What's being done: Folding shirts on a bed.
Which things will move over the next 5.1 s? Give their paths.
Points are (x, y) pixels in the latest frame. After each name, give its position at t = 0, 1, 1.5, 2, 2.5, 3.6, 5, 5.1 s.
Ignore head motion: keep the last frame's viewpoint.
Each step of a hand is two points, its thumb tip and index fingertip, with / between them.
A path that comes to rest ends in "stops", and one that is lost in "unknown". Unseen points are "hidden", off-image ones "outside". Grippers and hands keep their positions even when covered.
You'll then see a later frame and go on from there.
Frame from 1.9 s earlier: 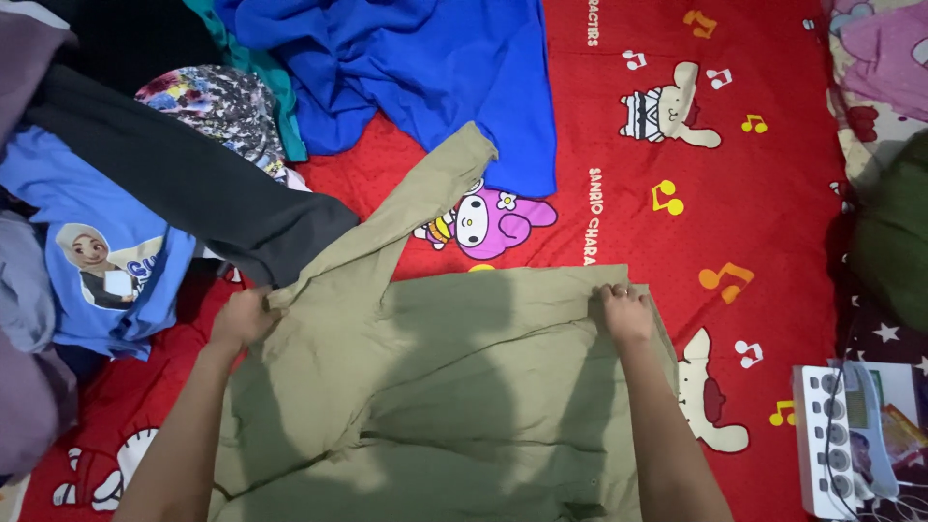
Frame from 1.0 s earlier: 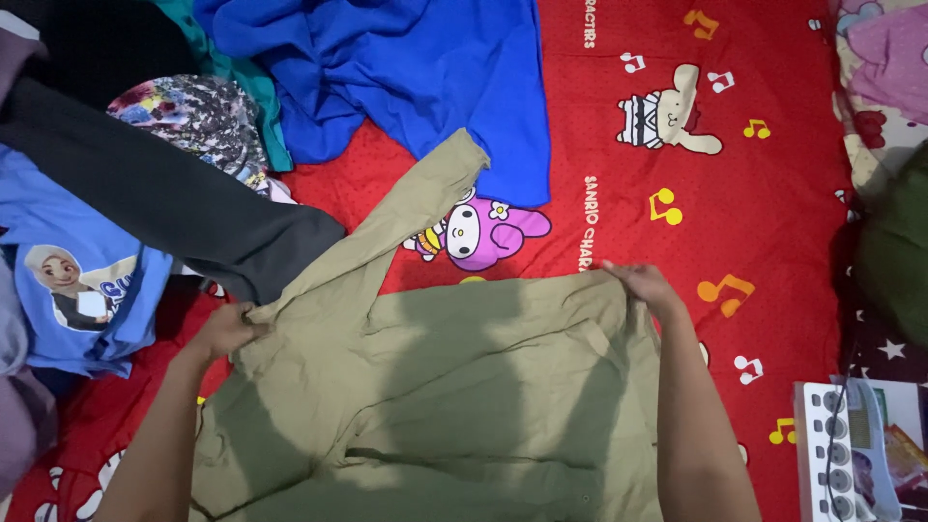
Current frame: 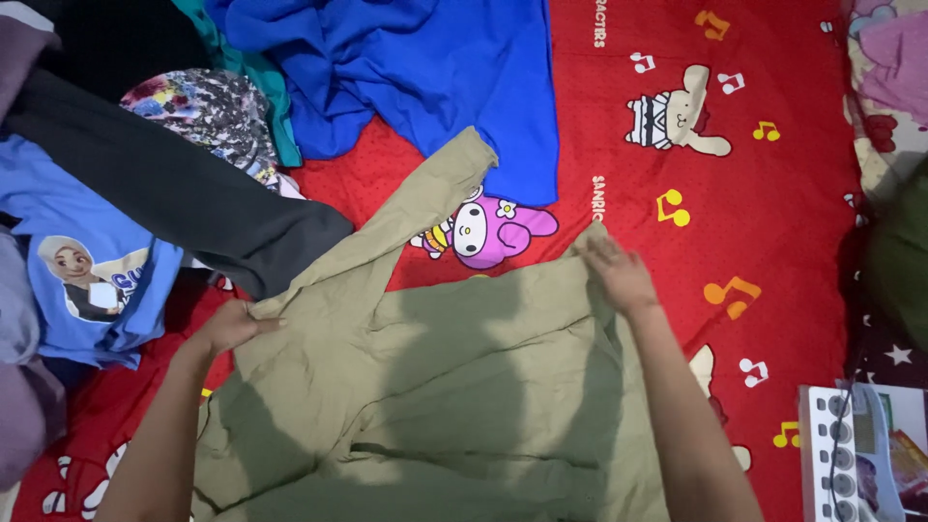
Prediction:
khaki button-up shirt: (428, 389) (430, 382) (431, 347) (433, 341) (436, 335) (422, 465) (409, 467) (406, 478)
left hand: (283, 327)/(275, 326) (258, 295)/(253, 303) (238, 269)/(240, 267) (216, 352)/(160, 340) (234, 431)/(235, 429) outside (245, 377)/(257, 368) (230, 393)/(245, 384)
right hand: (596, 267)/(580, 249) (641, 272)/(635, 270) (638, 198)/(637, 175) (664, 376)/(672, 375) (647, 450)/(653, 458) outside (588, 338)/(584, 331) (602, 364)/(601, 355)

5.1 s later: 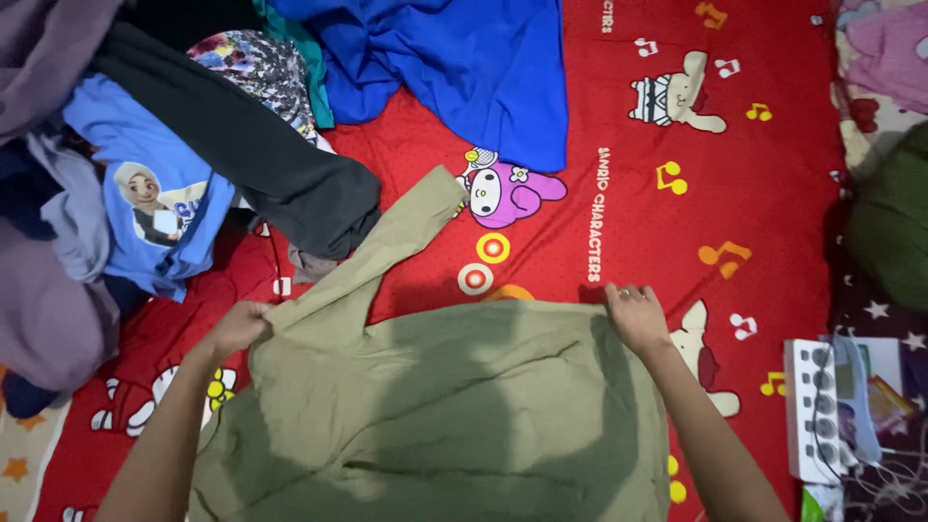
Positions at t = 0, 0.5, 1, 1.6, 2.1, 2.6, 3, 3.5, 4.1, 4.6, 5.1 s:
khaki button-up shirt: (432, 413) (437, 453) (431, 459) (409, 478) (403, 456) (390, 445) (397, 443) (417, 446) (413, 451) (410, 459) (413, 477)
left hand: (274, 330)/(286, 323) (232, 427)/(254, 419) (234, 452)/(250, 445) (205, 441)/(222, 430) (220, 403)/(235, 384) (254, 387)/(269, 372) (256, 378)/(268, 384) (273, 421)/(277, 419) (274, 408)/(258, 421) (261, 416)/(260, 415) (253, 421)/(273, 403)
right hand: (613, 304)/(612, 297) (638, 479)/(627, 449) outside (472, 421)/(481, 408) (386, 269)/(387, 265) (387, 256)/(398, 251) (431, 204)/(443, 204) (425, 226)/(448, 207) (460, 226)/(463, 224) (424, 267)/(442, 257) outside

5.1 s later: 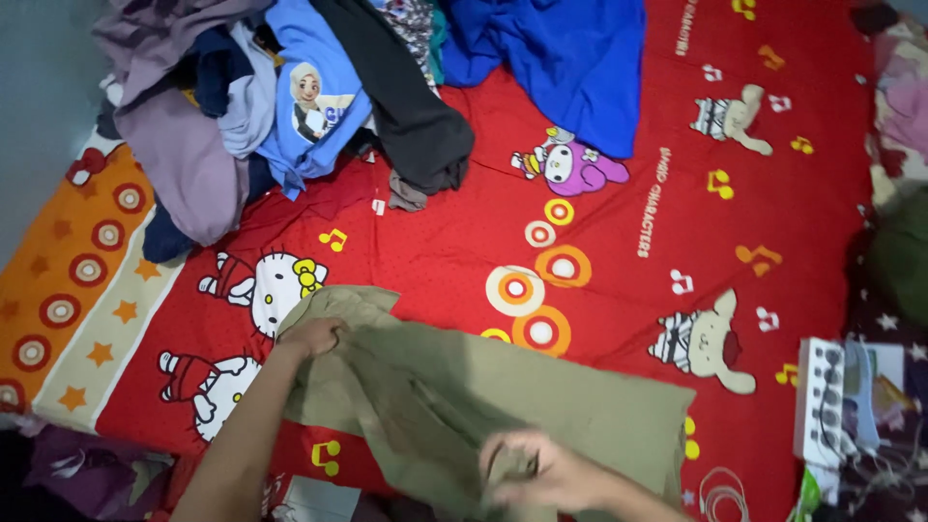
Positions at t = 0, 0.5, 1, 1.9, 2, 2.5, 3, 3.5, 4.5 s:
khaki button-up shirt: (471, 399) (477, 432) (480, 433) (481, 416) (479, 411) (473, 413) (460, 416) (442, 404) (437, 403)
left hand: (333, 335)/(347, 326) (330, 339)/(336, 324) (327, 330)/(328, 326) (568, 445)/(586, 404) (565, 446)/(584, 404) (563, 446)/(580, 407) (571, 441)/(569, 419) (529, 348)/(512, 375) (444, 392)/(451, 369)
right hand: (504, 491)/(495, 470) (627, 430)/(634, 429) (625, 411)/(623, 410) (591, 425)/(596, 393) (595, 431)/(603, 397) (655, 448)/(698, 458) (620, 458)/(627, 453) (491, 422)/(507, 400) (539, 427)/(541, 424)

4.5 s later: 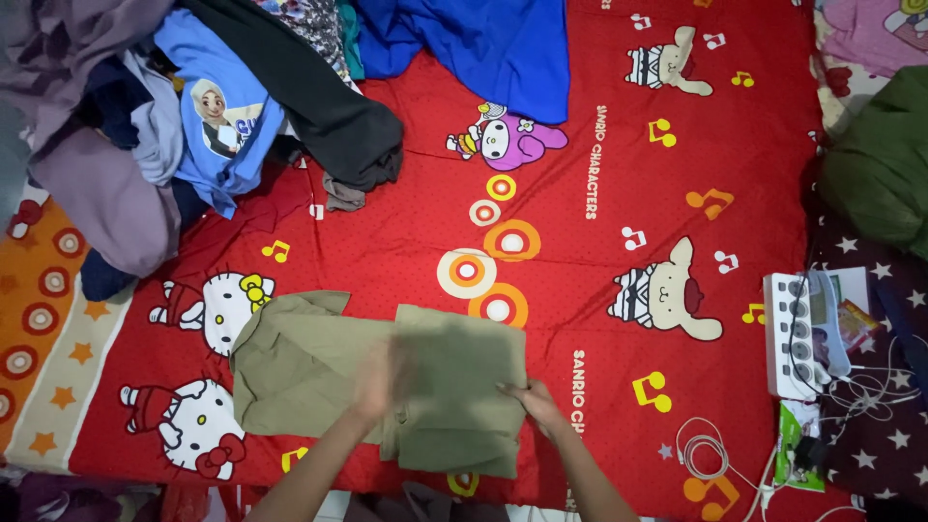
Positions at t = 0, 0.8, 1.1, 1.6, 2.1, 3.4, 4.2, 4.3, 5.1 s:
khaki button-up shirt: (399, 380) (398, 366) (386, 360) (383, 356) (389, 358) (384, 352) stops
left hand: (403, 368)/(408, 345) (392, 311)/(405, 321) (356, 329)/(350, 319) (336, 318)/(321, 301) (408, 377)/(379, 314) (341, 414)/(334, 404) (346, 421)/(332, 420) (347, 418)/(335, 419) (359, 376)/(349, 386)
right hand: (502, 386)/(508, 383) (403, 353)/(426, 335) (344, 362)/(346, 348) (409, 352)/(414, 314) (400, 377)/(408, 309) (319, 336)/(312, 320) (339, 345)/(355, 344) (341, 342)/(351, 341) (337, 329)/(348, 333)

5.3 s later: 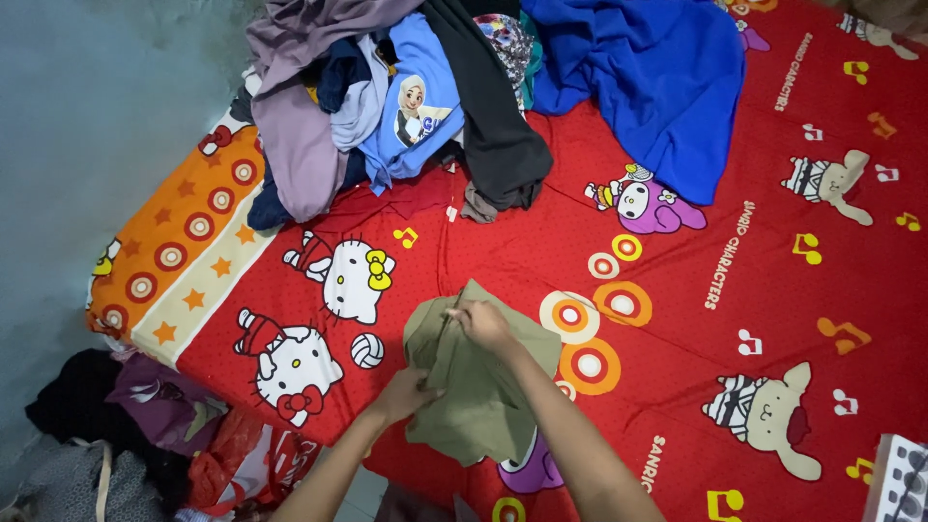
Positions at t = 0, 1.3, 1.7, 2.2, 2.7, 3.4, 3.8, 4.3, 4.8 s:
khaki button-up shirt: (478, 371) (480, 374) (474, 376) (475, 371) (478, 371) (477, 375) (475, 376) (474, 380) (515, 360)
left hand: (441, 391)/(436, 392) (473, 354)/(437, 333) (443, 354)/(442, 358) (455, 350)/(436, 319) (494, 455)/(536, 431) (472, 458)/(528, 448) (479, 390)/(462, 364) (454, 377)/(440, 328) (483, 331)/(473, 327)
right hand: (454, 314)/(458, 322) (530, 382)/(534, 385) (539, 378)/(535, 380) (533, 408)/(537, 403) (535, 405)/(533, 396) (550, 391)/(538, 377) (540, 386)/(543, 398) (513, 380)/(526, 376) (543, 338)/(553, 315)

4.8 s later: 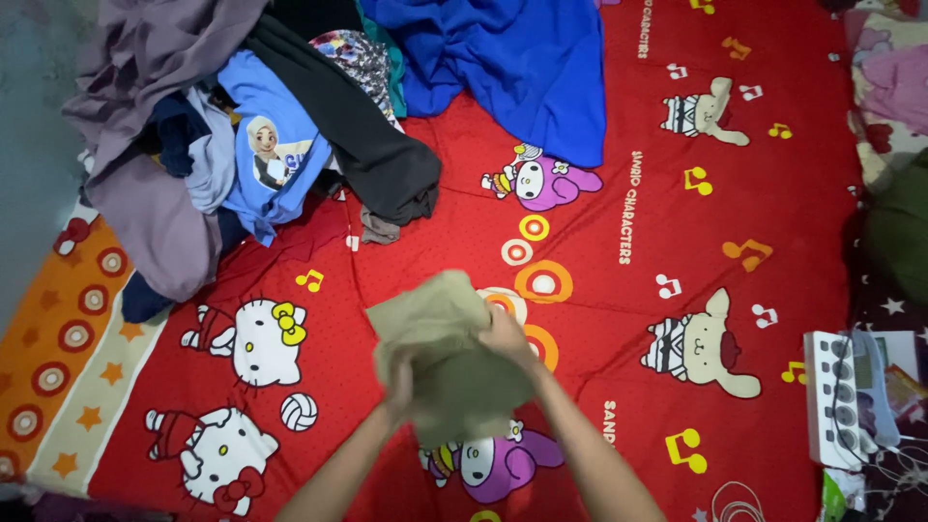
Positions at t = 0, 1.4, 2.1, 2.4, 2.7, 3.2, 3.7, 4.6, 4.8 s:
khaki button-up shirt: (451, 360) (486, 344) (488, 349) (488, 340) (489, 332) (482, 339) (491, 332) (545, 318) (640, 267)
left hand: (413, 341)/(406, 339) (444, 304)/(442, 304) (457, 322)/(447, 305) (433, 356)/(439, 350) (442, 347)/(424, 348) (438, 298)/(430, 290) (458, 276)/(438, 266) (511, 334)/(500, 299) (610, 285)/(586, 255)
right hand: (467, 331)/(474, 304) (523, 328)/(528, 327) (451, 298)/(450, 279) (450, 280)/(452, 279) (438, 271)/(443, 259) (538, 304)/(541, 298) (548, 305)/(568, 307) (592, 359)/(607, 329) (685, 296)/(709, 282)

